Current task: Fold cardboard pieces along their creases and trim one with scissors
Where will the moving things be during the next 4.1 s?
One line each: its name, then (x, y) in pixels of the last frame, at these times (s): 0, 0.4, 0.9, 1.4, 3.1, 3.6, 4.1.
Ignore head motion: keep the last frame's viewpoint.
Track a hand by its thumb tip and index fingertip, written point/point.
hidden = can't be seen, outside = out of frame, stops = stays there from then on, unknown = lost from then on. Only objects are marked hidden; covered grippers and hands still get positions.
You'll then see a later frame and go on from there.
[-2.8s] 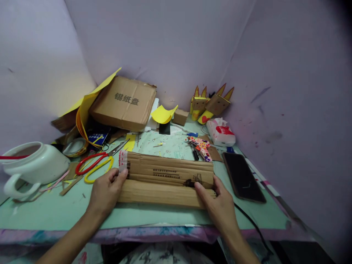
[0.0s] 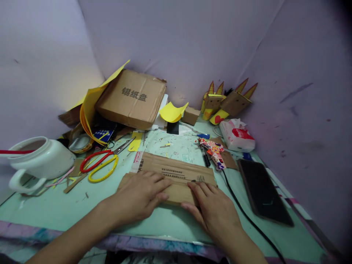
creased brown cardboard sheet with printed text: (172, 181) (170, 177) (171, 177) (171, 178) hidden hidden (171, 189)
left hand: (165, 193)/(172, 183) (152, 181)/(158, 173) stops
right hand: (182, 203)/(188, 185) (183, 193)/(187, 178) (184, 191)/(186, 175) (184, 195)/(187, 180) unknown

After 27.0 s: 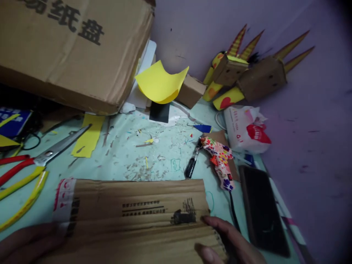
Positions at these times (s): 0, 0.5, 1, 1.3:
creased brown cardboard sheet with printed text: hidden (135, 225) outside (151, 251)

